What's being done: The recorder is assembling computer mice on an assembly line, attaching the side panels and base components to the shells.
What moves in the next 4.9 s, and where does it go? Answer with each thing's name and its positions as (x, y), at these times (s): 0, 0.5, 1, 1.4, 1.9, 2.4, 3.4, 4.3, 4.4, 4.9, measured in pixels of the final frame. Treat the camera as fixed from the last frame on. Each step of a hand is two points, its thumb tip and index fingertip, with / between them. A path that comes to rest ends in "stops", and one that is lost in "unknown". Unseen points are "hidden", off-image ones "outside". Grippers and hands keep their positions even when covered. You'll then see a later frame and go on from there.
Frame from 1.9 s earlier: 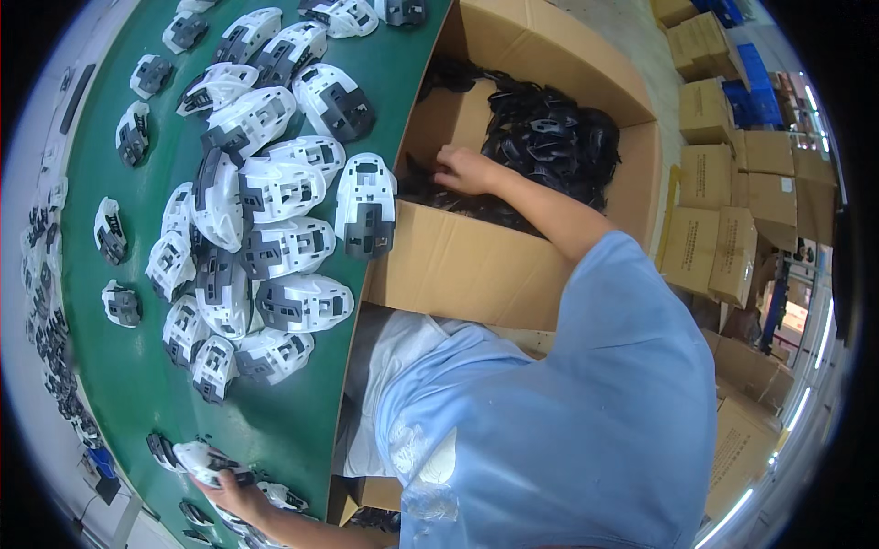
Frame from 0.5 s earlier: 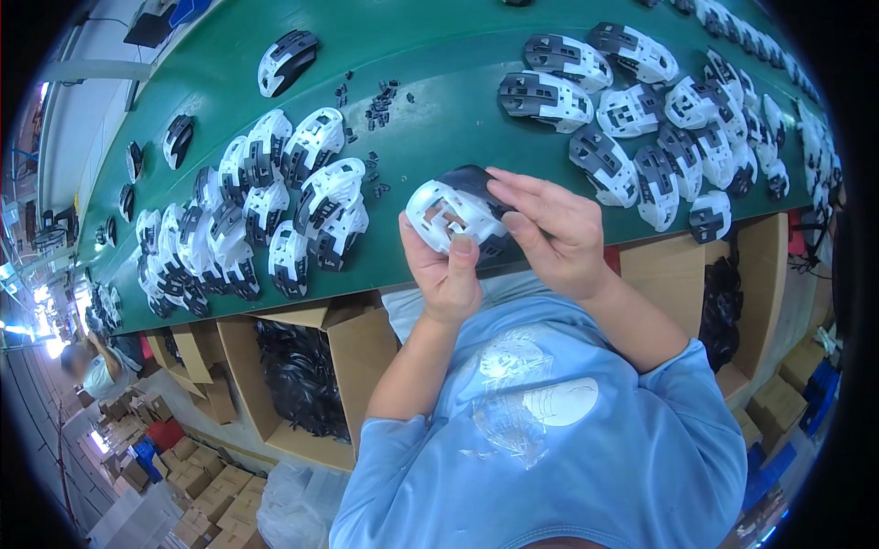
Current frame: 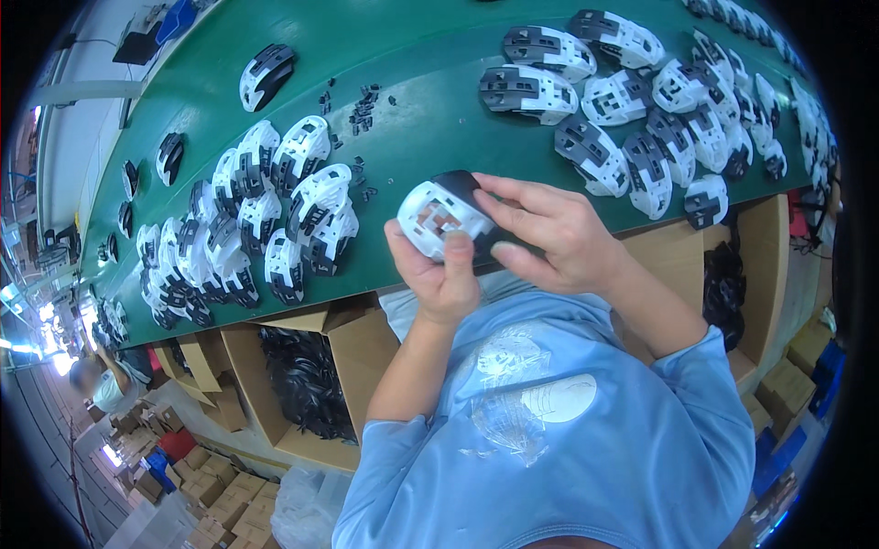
white and black mouse shell: (448, 220) (465, 252) (464, 218) (464, 217) (478, 210) (458, 215) (458, 215) (417, 256) (429, 262) (479, 278)
black side panel: hidden hidden hidden hidden hidden hidden (459, 298) (507, 236) (497, 239) (487, 281)
left hand: (462, 242)/(422, 202) (468, 214)/(471, 201) (450, 241)/(438, 191) (467, 237)/(448, 189) (473, 230)/(453, 186) (292, 328)/(289, 329) (455, 324)/(418, 289) (369, 215)/(408, 188) (397, 208)/(437, 200) (398, 235)/(474, 201)
right hand: (499, 243)/(484, 200) (499, 235)/(455, 200) (496, 231)/(467, 179) (500, 231)/(467, 172) (505, 217)/(475, 166) (521, 205)/(499, 137) (456, 305)/(423, 281) (525, 258)/(515, 195) (505, 261)/(476, 213) (513, 310)/(461, 258)

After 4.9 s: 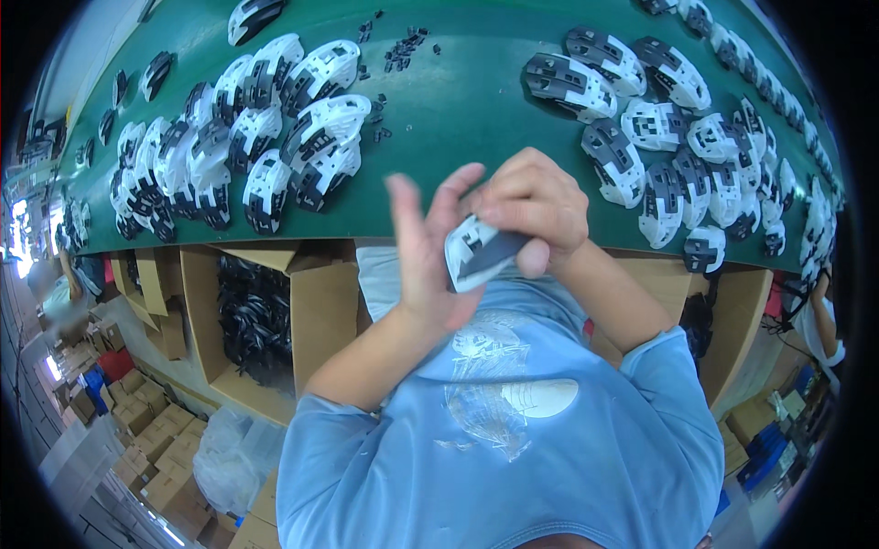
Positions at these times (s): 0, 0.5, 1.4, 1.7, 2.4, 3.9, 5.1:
white and black mouse shell: (483, 248) (459, 220) (453, 205) (460, 197) (451, 177) (430, 172) outside
white and black mouse shell: hidden hidden hidden hidden hidden outside (525, 146)
black side panel: (497, 253) (500, 221) (493, 191) hidden hidden hidden hidden
left hand: (404, 182)/(490, 171) (446, 239)/(428, 187) (475, 210)/(445, 154) (457, 224)/(453, 152) (455, 207)/(446, 156) (457, 221)/(413, 138) (415, 149)/(424, 94)
right hand: (518, 291)/(474, 221) (526, 242)/(502, 172) (492, 218)/(477, 179) (488, 224)/(466, 147) (493, 206)/(476, 145) (467, 233)/(469, 111) (682, 270)/(692, 269)

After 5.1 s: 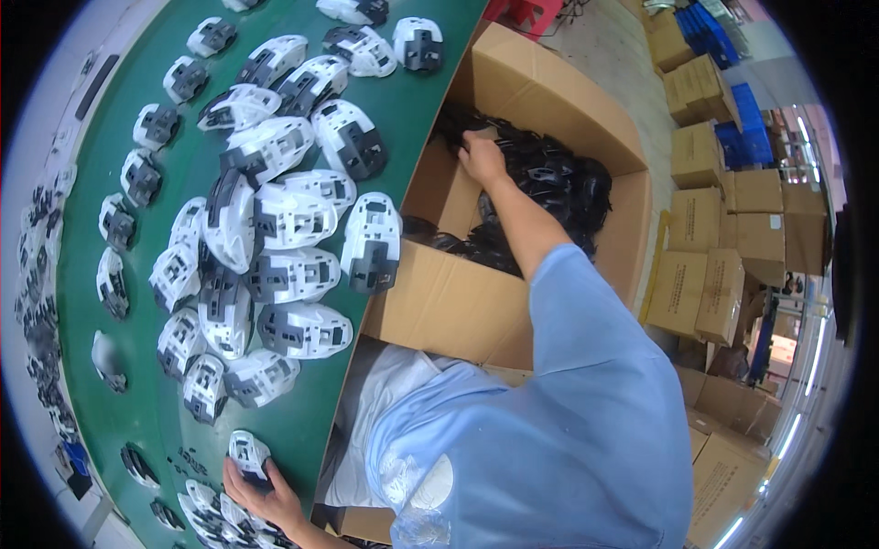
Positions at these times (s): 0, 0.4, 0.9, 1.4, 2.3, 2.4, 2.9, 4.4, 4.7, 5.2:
white and black mouse shell: (250, 457) (246, 453) (255, 467) (270, 477) (265, 479) (266, 478) (286, 477) (284, 467) stops
black side panel: (481, 135) (456, 184) (253, 443) (267, 460) (260, 475) (262, 474) (309, 464) hidden hidden hidden
left hand: (264, 462)/(225, 456) (273, 449)/(235, 445) (277, 451)/(235, 453) (305, 461)/(256, 446) (277, 452)/(259, 451) (276, 452)/(260, 451) (307, 467)/(269, 465) (361, 505)/(363, 506) (359, 536)/(367, 534) (310, 471)/(261, 476)
right hand: (462, 148)/(466, 130) (473, 190)/(460, 185) (249, 432)/(238, 432) (264, 451)/(253, 449) (273, 465)/(256, 466) (277, 465)/(259, 467) (317, 466)/(278, 466) (310, 432)/(262, 422) (309, 488)/(277, 488) (300, 466)/(273, 450)

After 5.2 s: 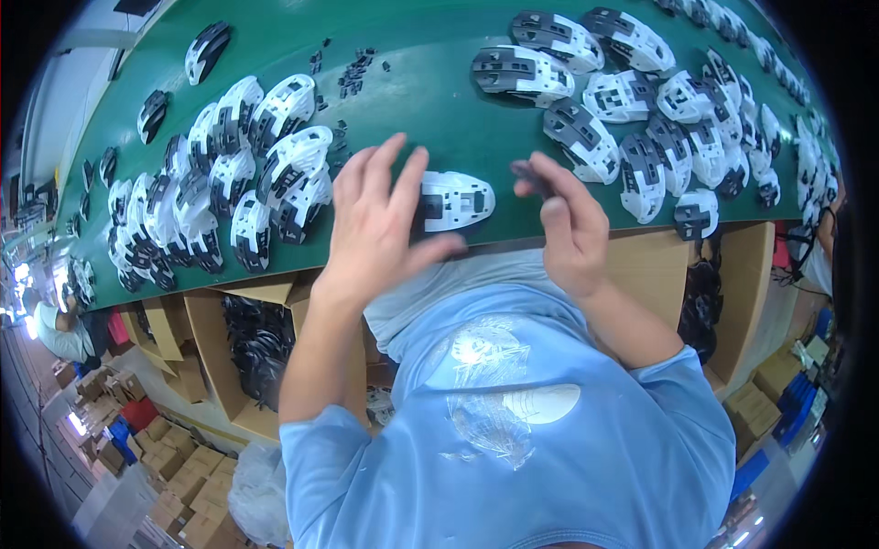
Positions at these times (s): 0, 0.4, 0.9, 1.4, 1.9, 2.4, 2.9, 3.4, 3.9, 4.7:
white and black mouse shell: (450, 202) (477, 198) (392, 214) (386, 204) (396, 205) (396, 205) (383, 213) (429, 192) (214, 53) (192, 76)
black side panel: (533, 177) (516, 133) (438, 192) (418, 188) (449, 174) (420, 191) (404, 248) hidden hidden hidden
left hand: (449, 233)/(417, 170) (470, 220)/(414, 151) (441, 235)/(327, 170) (425, 213)/(342, 165) (424, 206)/(344, 166) (428, 213)/(347, 171) (365, 257)/(349, 152) (439, 212)/(419, 161) (231, 56)/(190, 51) (392, 1)/outside
right hand: (519, 221)/(506, 178) (542, 147)/(500, 101) (452, 218)/(440, 160) (437, 215)/(423, 169) (453, 207)/(443, 161) (435, 224)/(427, 181) (430, 261)/(422, 158) (465, 212)/(444, 151) (551, 269)/(561, 202) (715, 269)/(699, 241)

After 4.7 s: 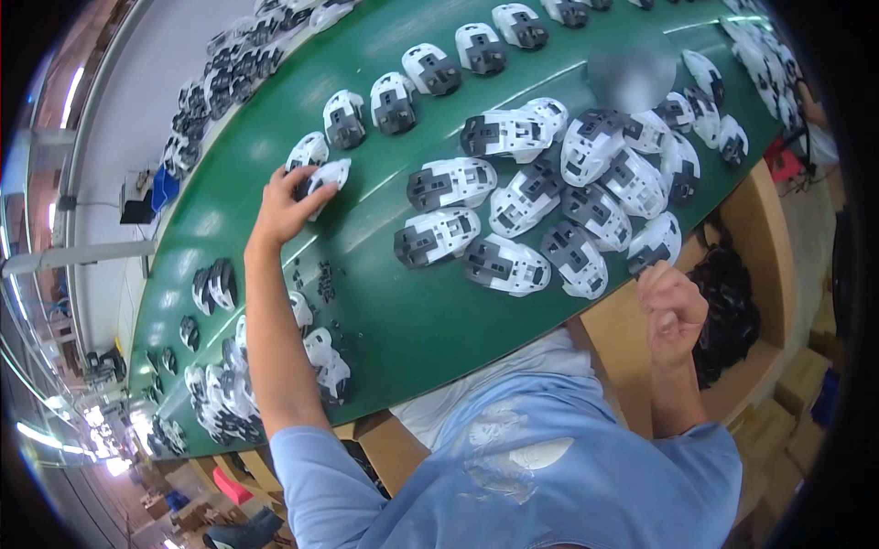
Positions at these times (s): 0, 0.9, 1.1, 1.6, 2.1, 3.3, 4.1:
white and black mouse shell: (324, 184) (500, 501) (473, 514) hidden hidden hidden hidden
white and black mouse shell: (308, 152) (308, 152) (308, 152) (308, 152) (302, 125) (424, 340) (424, 331)
black side panel: hidden hidden hidden hidden (708, 246) (418, 332) (413, 339)
left hand: (336, 187)/(321, 166) (499, 496)/(510, 488) (485, 495)/(493, 503) (369, 324)/(342, 299) (295, 144)/(280, 134) (432, 359)/(406, 322) (423, 346)/(406, 319)
right hand: (668, 330)/(651, 303) (416, 480)/(399, 472) (420, 493)/(407, 475) (625, 427)/(611, 394) (706, 264)/(710, 258) (421, 322)/(423, 312) (439, 346)/(412, 335)

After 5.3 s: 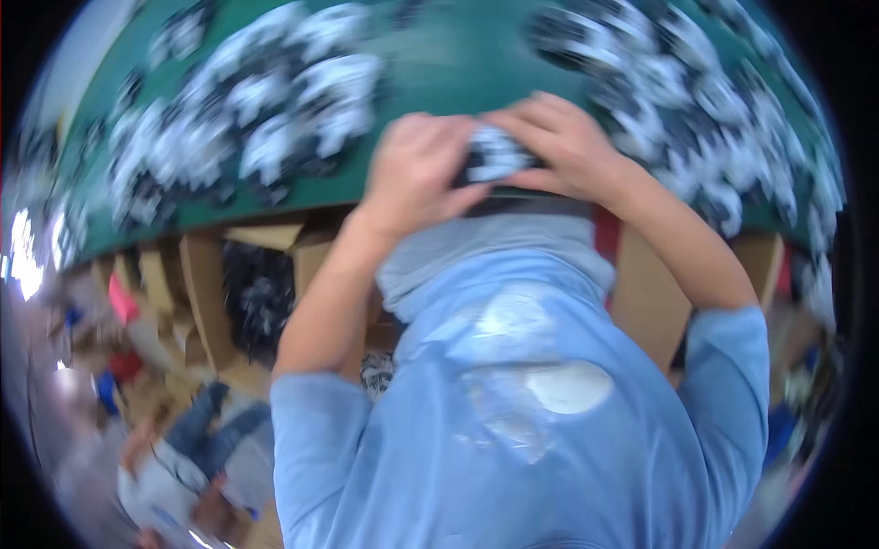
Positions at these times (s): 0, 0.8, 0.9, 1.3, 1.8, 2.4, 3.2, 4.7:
white and black mouse shell: (492, 154) (531, 124) (531, 124) (531, 124) (487, 140) (466, 168) (484, 184) (370, 4)
black side panel: hidden hidden hidden hidden (502, 162) (480, 123) hidden hidden
black side panel: hidden hidden (287, 313) (263, 314) (588, 115) (568, 155) (504, 194) hidden
left hand: (483, 180)/(480, 124) (295, 302)/(292, 305) (288, 308)/(287, 310) (263, 308)/(269, 312) (490, 170)/(464, 100) (409, 124)/(466, 120) (439, 144)/(482, 152) (405, 15)/outside
right hand: (523, 175)/(501, 115) (555, 146)/(532, 92) (555, 145)/(532, 92) (551, 162)/(548, 95) (574, 133)/(559, 86) (536, 160)/(530, 92) (517, 204)/(493, 176) (580, 235)/(606, 146)

